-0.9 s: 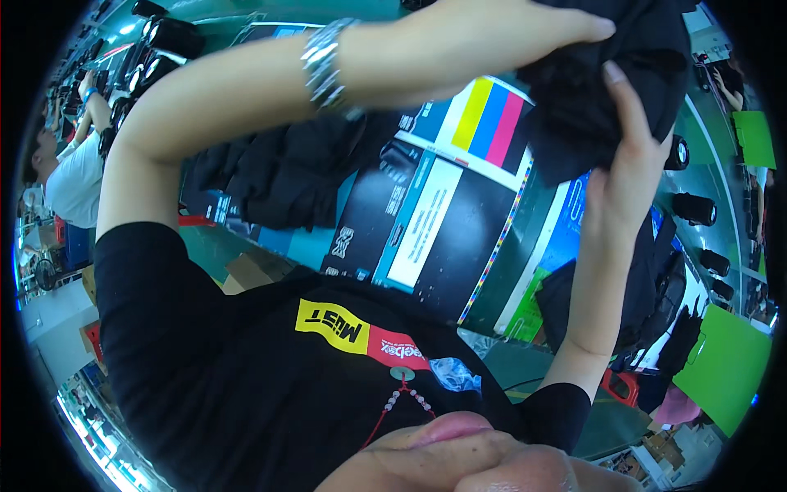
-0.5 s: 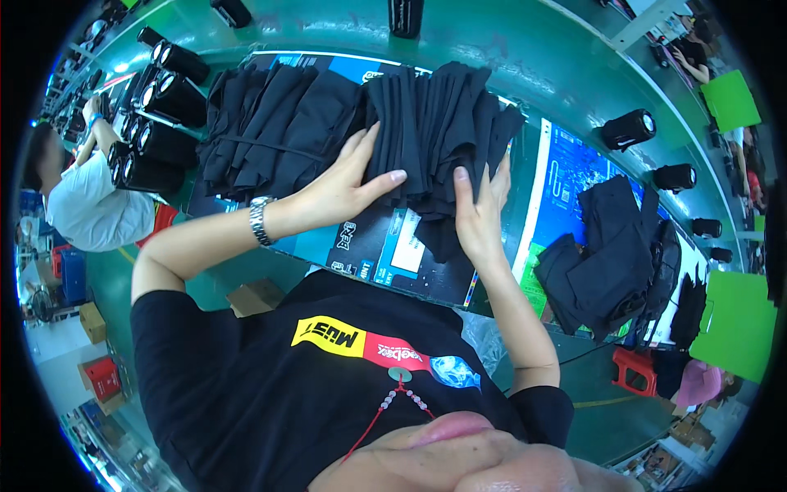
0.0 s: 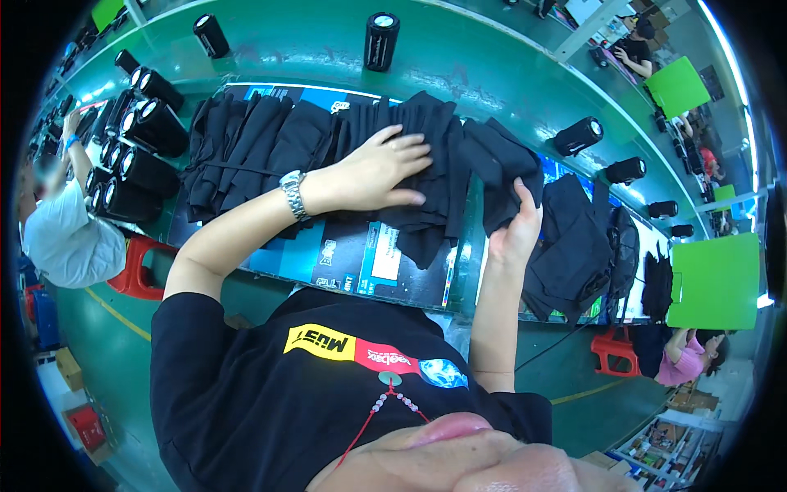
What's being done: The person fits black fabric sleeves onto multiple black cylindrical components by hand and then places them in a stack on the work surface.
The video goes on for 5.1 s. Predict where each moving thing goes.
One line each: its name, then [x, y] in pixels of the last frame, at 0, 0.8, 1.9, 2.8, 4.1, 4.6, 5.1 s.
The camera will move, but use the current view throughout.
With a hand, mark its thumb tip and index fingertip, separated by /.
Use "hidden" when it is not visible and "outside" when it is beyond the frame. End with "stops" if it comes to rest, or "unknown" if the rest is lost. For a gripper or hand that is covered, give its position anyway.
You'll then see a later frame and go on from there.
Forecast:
stack of black fabric sleeves: [408, 170] [400, 189] stops
black fabric sleeve: hidden [430, 91] [412, 94] [424, 90] [411, 161] [442, 201] [500, 246]
black fabric sleeve: [499, 170] [481, 145] [576, 247] [567, 200] hidden hidden hidden
left hand: [418, 196]/[433, 154] [417, 68]/[429, 72] [389, 80]/[408, 84] [403, 70]/[419, 71] [283, 199]/[289, 186] [302, 260]/[307, 239] [423, 225]/[450, 223]
right hand: [521, 178]/[518, 163] [534, 119]/[504, 111] [657, 304]/[692, 272] [658, 263]/[628, 235] [482, 97]/[483, 91] [500, 131]/[496, 120] [561, 206]/[552, 186]

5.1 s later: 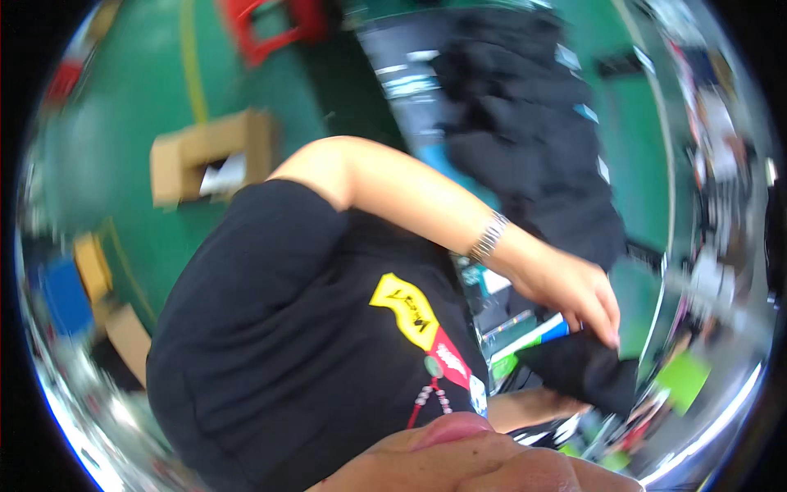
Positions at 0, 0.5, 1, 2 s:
black fabric sleeve: [580, 369] [658, 283] [648, 259] [621, 261]
black fabric sleeve: hidden [635, 307] [627, 281] [602, 285]
left hand: [610, 348]/[605, 351] [669, 271]/[665, 269] [652, 248]/[650, 250] [659, 258]/[653, 255]
right hand: [610, 381]/[614, 363] [660, 302]/[659, 303] [647, 273]/[644, 267] [623, 281]/[622, 280]

